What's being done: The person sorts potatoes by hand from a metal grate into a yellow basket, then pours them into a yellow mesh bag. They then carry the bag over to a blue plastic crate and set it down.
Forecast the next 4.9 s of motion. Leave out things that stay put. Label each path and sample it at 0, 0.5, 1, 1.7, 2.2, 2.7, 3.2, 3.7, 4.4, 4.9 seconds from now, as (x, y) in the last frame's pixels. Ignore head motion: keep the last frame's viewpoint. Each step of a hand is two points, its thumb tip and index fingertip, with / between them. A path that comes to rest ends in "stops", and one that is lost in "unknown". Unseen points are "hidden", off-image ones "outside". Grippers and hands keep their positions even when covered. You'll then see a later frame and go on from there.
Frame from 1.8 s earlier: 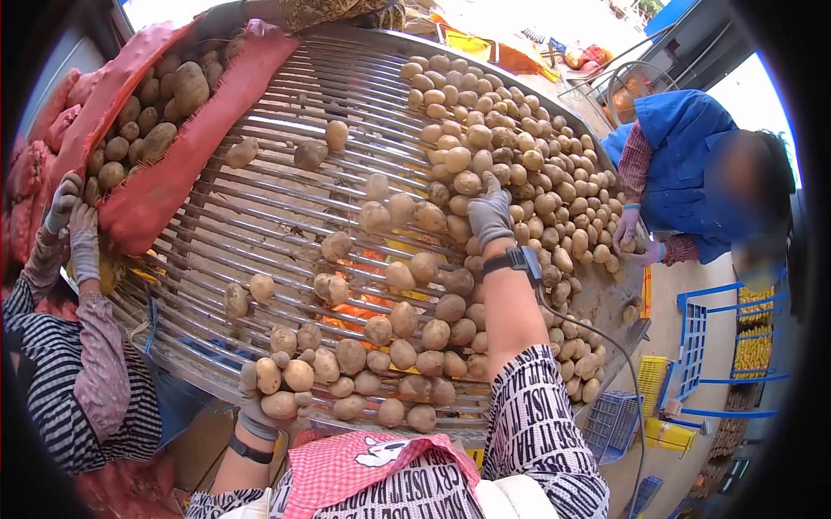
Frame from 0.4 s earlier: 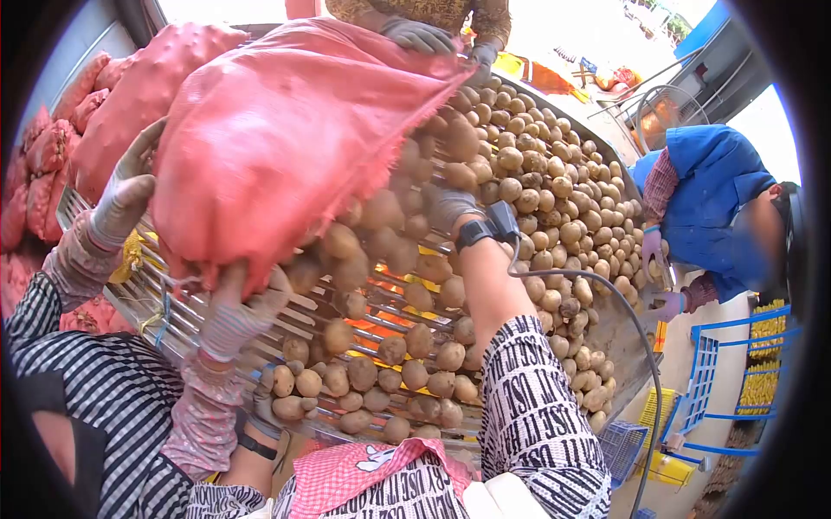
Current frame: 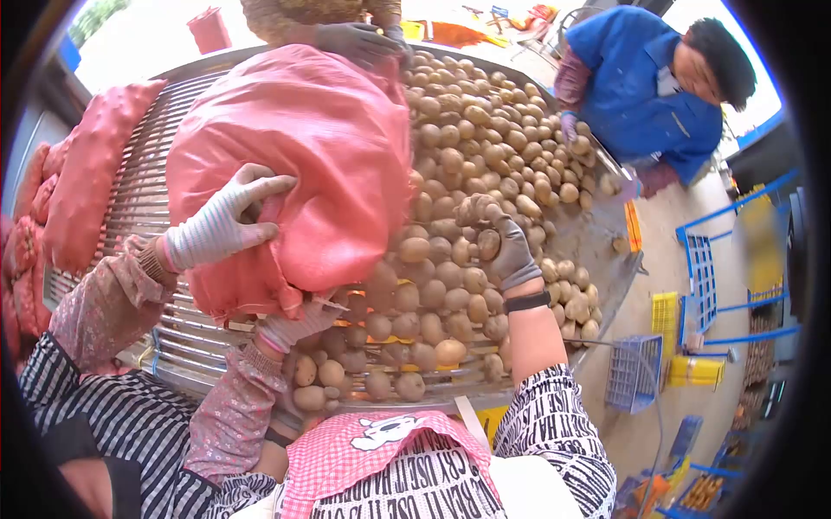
handful of pale potatoes: (316, 381) (440, 382) (477, 449) outside hidden hidden hidden hidden hidden hidden
handful of small potatoes: (486, 236) (528, 435) (480, 495) outside hidden hidden hidden hidden hidden hidden
very large potato: hidden hidden hidden hidden hidden hidden (451, 309) (451, 309) (450, 322) (514, 376)
left hand: (298, 257)/(309, 216) (430, 350)/(465, 356) (489, 425)/(502, 437) outside (511, 446)/(511, 445) (465, 387)/(463, 374) (396, 387)/(385, 361) (420, 368)/(411, 336) (400, 363)/(398, 348) (443, 375)/(451, 366)
right hand: (495, 208)/(475, 204) (554, 437)/(542, 421) (494, 497)/(492, 488) outside (523, 502)/(524, 496) (526, 406)/(520, 398) (467, 361)/(497, 334) (488, 356)/(514, 334) (456, 318)/(462, 289) (539, 373)/(517, 354)

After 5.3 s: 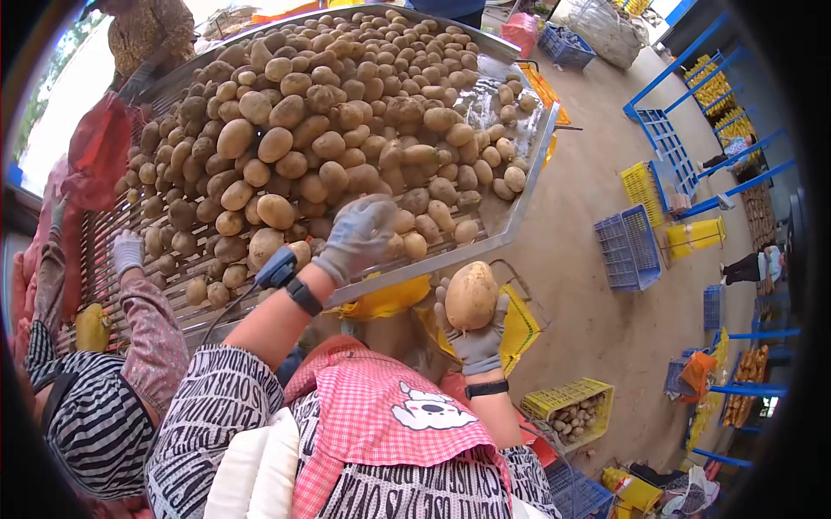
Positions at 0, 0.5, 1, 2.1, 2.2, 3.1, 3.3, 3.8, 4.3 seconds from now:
very large potato: (471, 296) (482, 358) (491, 352) (607, 458) (613, 446) (602, 405) stops
left hand: (387, 227)/(394, 209) (431, 158)/(423, 141) (486, 377)/(507, 340) (504, 360)/(502, 363) (496, 358)/(495, 359) (352, 311)/(360, 311) (339, 308)/(346, 307) (299, 306)/(304, 303) (206, 268)/(210, 260)
right hand: (510, 297)/(467, 274) (520, 367)/(486, 334) (543, 381)/(519, 343) (609, 491)/(597, 471) (611, 476)/(597, 460) (452, 313)/(441, 312) (439, 313)/(430, 309) (444, 306)/(435, 304) (377, 261)/(373, 254)

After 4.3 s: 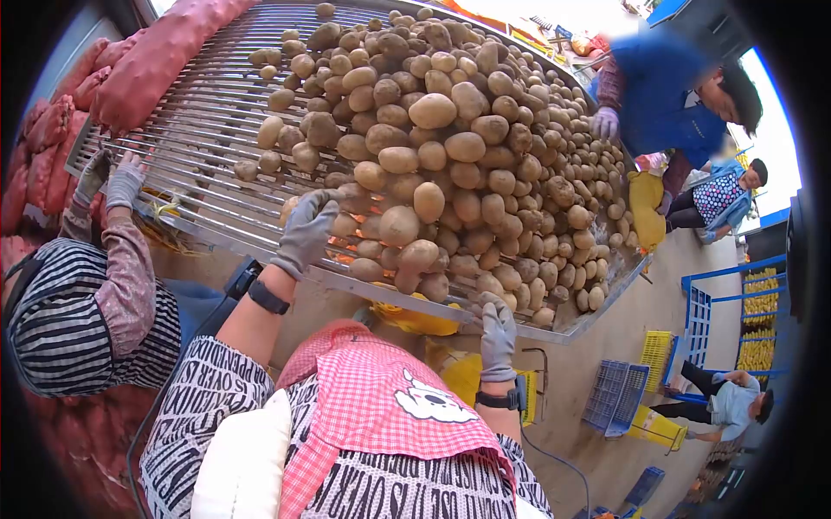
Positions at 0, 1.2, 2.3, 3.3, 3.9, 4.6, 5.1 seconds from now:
pair of large lumpy potatoes: hidden (402, 175) (360, 175) (537, 406) hidden hidden hidden
handful of tan potatoes: hidden (464, 150) (441, 194) (504, 431) hidden hidden hidden
pair of tan potatoes: hidden hidden hidden hidden hidden (460, 240) (523, 249)
left hand: (332, 204)/(339, 198) (397, 197)/(419, 157) (318, 181)/(373, 150) (528, 380)/(526, 379) (396, 261)/(401, 249) (398, 159)/(407, 138) (451, 142)/(448, 108)
right hand: (490, 305)/(485, 295) (458, 166)/(467, 138) (426, 195)/(427, 192) (526, 437)/(517, 427) (534, 307)/(528, 297) (452, 239)/(462, 225) (534, 244)/(518, 235)

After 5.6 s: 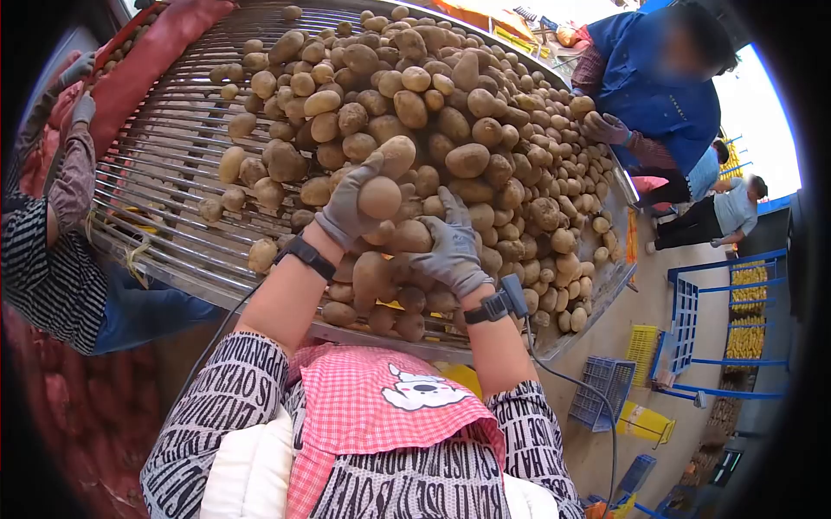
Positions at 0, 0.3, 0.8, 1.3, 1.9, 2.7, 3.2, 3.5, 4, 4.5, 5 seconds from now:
pair of tan potatoes: (413, 237) (447, 228) (526, 428) hidden hidden hidden hidden hidden hidden hidden hidden
pair of smooth potatoes: (387, 178) (366, 215) (520, 394) hidden hidden hidden hidden hidden hidden hidden hidden
round and oblong potato pair: hidden hidden hidden hidden hidden (365, 223) (262, 238) (280, 266) (470, 356) (513, 427) hidden
pair of large brown potatoes: hidden hidden hidden hidden hidden (403, 264) (341, 290) (430, 264) (520, 417) (503, 430) hidden
left hand: (379, 159)/(395, 150) (343, 189)/(390, 188) (535, 381)/(538, 393) (495, 365)/(493, 369) (319, 252)/(322, 227) (372, 234)/(366, 201) (212, 237)/(252, 218) (234, 252)/(285, 240) (451, 311)/(489, 335) (518, 405)/(513, 405) (399, 325)/(406, 326)
right hand: (404, 256)/(423, 220) (427, 249)/(434, 215) (545, 438)/(532, 419) (516, 410)/(508, 398) (368, 238)/(370, 205) (406, 269)/(397, 250) (327, 309)/(340, 275) (492, 264)/(434, 233) (550, 440)/(538, 410) (511, 448)/(503, 439) (494, 344)/(483, 333)

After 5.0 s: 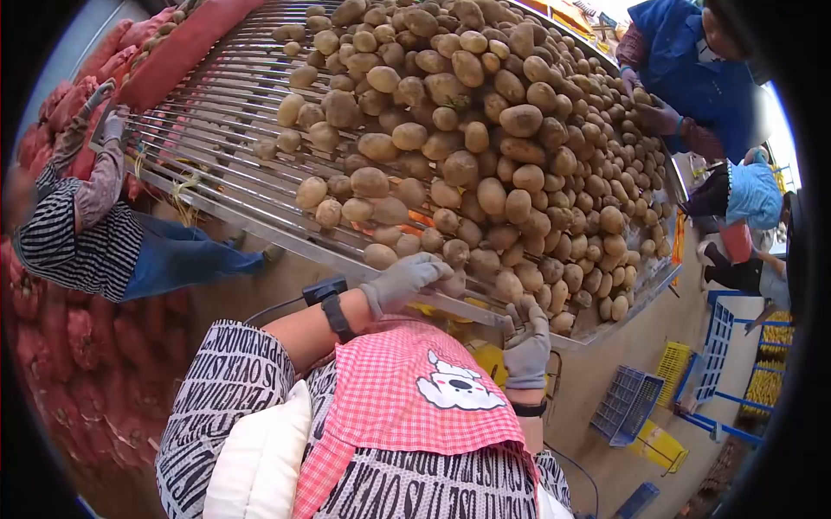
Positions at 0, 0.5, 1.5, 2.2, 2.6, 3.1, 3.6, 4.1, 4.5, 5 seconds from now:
round tan potato: hidden (428, 164) (512, 221) (523, 428) hidden hidden hidden hidden hidden hidden
pair of big potatoes: hidden hidden (383, 175) (590, 371) hidden hidden hidden hidden hidden hidden
dark blemished potato: hidden hidden hidden hidden hidden hidden hidden (371, 189) (520, 295) (537, 440)
left hand: (445, 271)/(452, 275) (374, 181)/(373, 151) (393, 201)/(393, 167) (596, 338)/(604, 370) (523, 345)/(519, 349) (376, 240)/(385, 242) (352, 194)/(372, 163) (385, 195)/(385, 163) (524, 324)/(547, 257) (530, 438)/(573, 414)
right hand: (539, 310)/(529, 298) (417, 164)/(421, 145) (543, 215)/(496, 196) (537, 434)/(533, 424) (543, 423)/(537, 410) (534, 282)/(523, 270) (522, 280)/(512, 269) (524, 297)/(514, 287) (551, 289)/(535, 270) (550, 449)/(556, 430)

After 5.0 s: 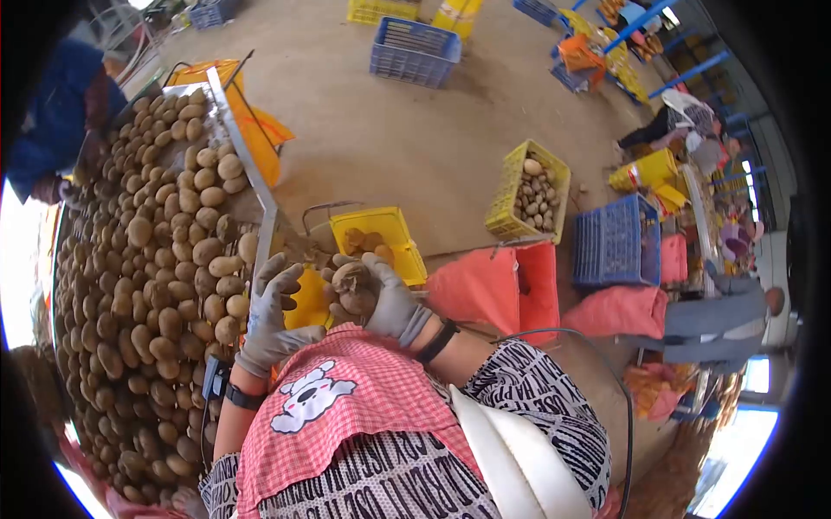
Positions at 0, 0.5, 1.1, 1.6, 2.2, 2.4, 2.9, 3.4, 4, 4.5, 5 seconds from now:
dark blemished potato: (353, 288) (537, 245) hidden hidden hidden hidden hidden hidden hidden hidden hidden
left hand: (328, 331)/(297, 270) (345, 322)/(336, 271) (195, 363)/(190, 354) (183, 441)/(179, 437) (210, 375)/(181, 376) (211, 376)/(178, 374) (224, 375)/(186, 365) (217, 360)/(194, 356) (220, 358)/(197, 357) (230, 371)/(226, 363) (218, 377)/(224, 364)
right hand: (371, 258)/(340, 261) (563, 254)/(542, 243) (279, 212)/(277, 243) (203, 336)/(211, 344) (220, 334)/(211, 317) (224, 319)/(209, 296) (218, 285)/(212, 248) (214, 294)/(205, 253) (221, 323)/(196, 269) (223, 322)/(199, 270) (222, 313)/(200, 271)

